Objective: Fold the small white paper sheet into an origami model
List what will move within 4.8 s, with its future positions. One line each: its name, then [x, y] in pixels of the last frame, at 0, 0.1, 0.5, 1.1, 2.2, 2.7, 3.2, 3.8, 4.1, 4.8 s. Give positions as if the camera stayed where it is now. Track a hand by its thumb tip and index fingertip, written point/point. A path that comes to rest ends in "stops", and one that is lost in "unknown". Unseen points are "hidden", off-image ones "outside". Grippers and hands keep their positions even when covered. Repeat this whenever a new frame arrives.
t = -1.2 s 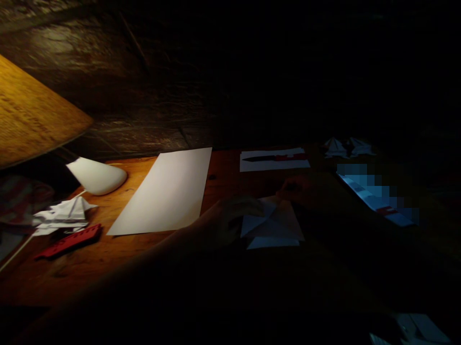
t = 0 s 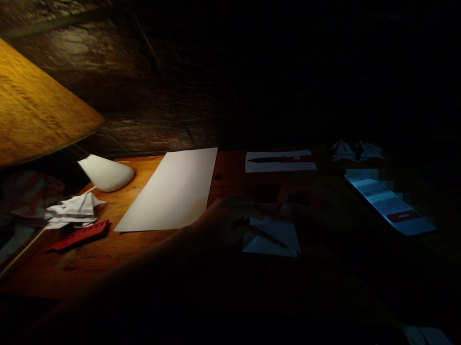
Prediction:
small folded white origami paper: [271, 233] [271, 233] [269, 230] [270, 230] [269, 229] [271, 229] [273, 229] [264, 223] [263, 223] [269, 230]
left hand: [247, 222]/[262, 220] [247, 221]/[262, 220] [247, 214]/[260, 213] [248, 214]/[260, 214] [254, 214]/[260, 214] [257, 219]/[259, 215] [256, 224]/[257, 222] [253, 211]/[255, 210] [249, 209]/[255, 209] [241, 222]/[262, 226]
right hand: [279, 208]/[282, 214] [279, 206]/[281, 214] [281, 202]/[286, 212] [281, 200]/[285, 212] [281, 224]/[283, 225] [279, 209]/[283, 215] [277, 206]/[280, 213] [283, 239]/[278, 216] [285, 242]/[270, 214] [283, 222]/[272, 222]

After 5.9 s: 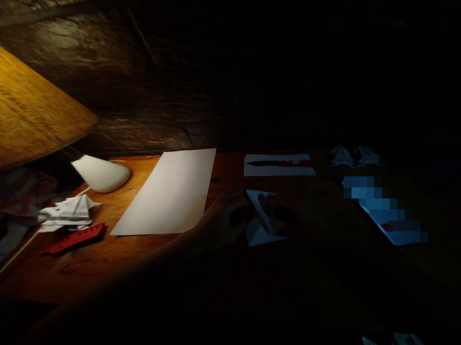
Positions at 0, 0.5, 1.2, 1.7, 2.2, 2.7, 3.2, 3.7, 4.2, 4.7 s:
small folded white origami paper: [264, 218] [258, 211] [262, 202] stops
left hand: [248, 219]/[250, 214] [250, 218]/[254, 208] [247, 202]/[238, 191] [250, 216]/[245, 210] [250, 218]/[245, 215] [250, 221]/[245, 216] [248, 221]/[248, 218] [248, 224]/[252, 218] [249, 233]/[259, 216] [245, 219]/[259, 223]
right hand: [274, 228]/[272, 218] [272, 204]/[275, 192] [273, 201]/[277, 200] [270, 207]/[276, 208] [271, 209]/[273, 209] [270, 207]/[277, 209] [271, 207]/[279, 214] [272, 211]/[274, 212] [275, 224]/[274, 220] [279, 221]/[274, 219]

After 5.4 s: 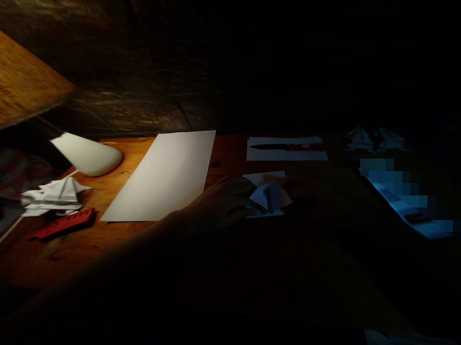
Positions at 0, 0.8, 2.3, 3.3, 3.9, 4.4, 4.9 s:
left hand: [253, 212]/[263, 211] [253, 213]/[250, 218] [261, 210]/[265, 197] [262, 215]/[272, 204] [264, 217]/[269, 208] [265, 217]/[274, 207] [259, 218]/[276, 215]
right hand: [284, 209]/[277, 210] [283, 212]/[277, 214] [280, 208]/[275, 198] [279, 210]/[273, 201] [276, 212]/[270, 204] [278, 218]/[271, 208] [282, 217]/[275, 213]

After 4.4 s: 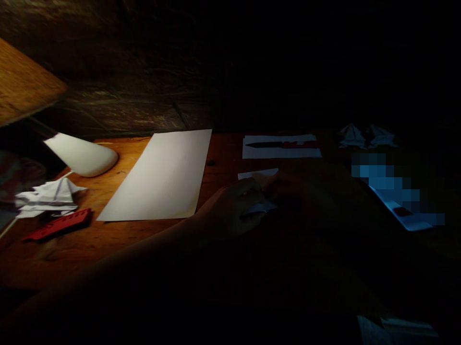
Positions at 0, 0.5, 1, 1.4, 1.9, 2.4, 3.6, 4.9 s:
left hand: [261, 213]/[269, 203] [255, 215]/[271, 211] [256, 215]/[273, 213] [254, 216]/[268, 213] [254, 216]/[266, 214] [254, 216]/[266, 213] [251, 231]/[272, 212] [251, 209]/[260, 211]
right hand: [273, 214]/[266, 204] [278, 213]/[271, 209] [277, 213]/[274, 212] [283, 209]/[279, 203] [295, 192]/[284, 187] [279, 202]/[280, 197] [278, 203]/[278, 198] [275, 206]/[270, 203]

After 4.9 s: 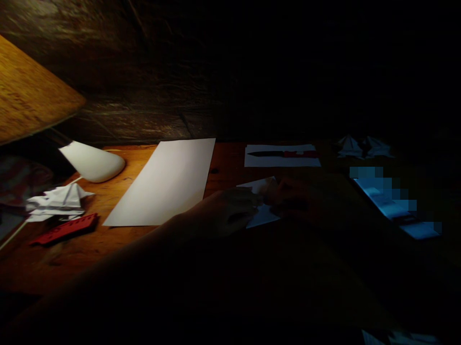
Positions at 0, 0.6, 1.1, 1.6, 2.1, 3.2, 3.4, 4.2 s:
left hand: [253, 216]/[261, 218] [252, 221]/[259, 217] [250, 222]/[261, 209] [245, 224]/[253, 227] [240, 231]/[244, 234] [253, 217]/[269, 211] [253, 217]/[268, 210] [252, 222]/[260, 215]
right hand: [276, 214]/[271, 211] [271, 208]/[263, 201] [271, 208]/[261, 203] [273, 208]/[263, 204] [275, 208]/[267, 207] [298, 209]/[288, 219] [301, 211]/[294, 222] [280, 222]/[267, 200]

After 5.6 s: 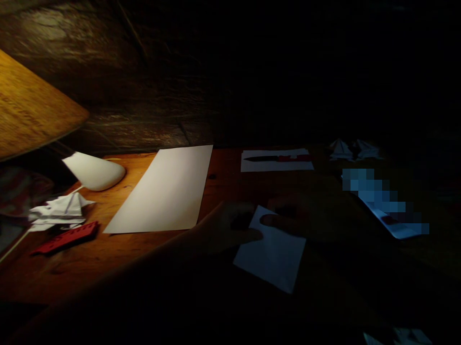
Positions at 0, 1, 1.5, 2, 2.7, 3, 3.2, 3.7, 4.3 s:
small folded white origami paper: [272, 250] [259, 203] [259, 202] [257, 200] [257, 202] [256, 204] [257, 206] [258, 207] [263, 209]
left hand: [263, 235]/[261, 223] [254, 214]/[248, 207] [218, 170]/[224, 182] [252, 209]/[243, 188] [253, 210]/[250, 201] [251, 211]/[249, 198] [251, 213]/[246, 205] [252, 215]/[240, 220] [250, 224]/[253, 223]
right hand: [261, 220]/[273, 225] [264, 215]/[261, 207] [267, 210]/[264, 203] [267, 207]/[265, 200] [266, 208]/[265, 201] [265, 211]/[267, 207] [266, 212]/[268, 207] [265, 211]/[268, 212] [270, 214]/[267, 216]

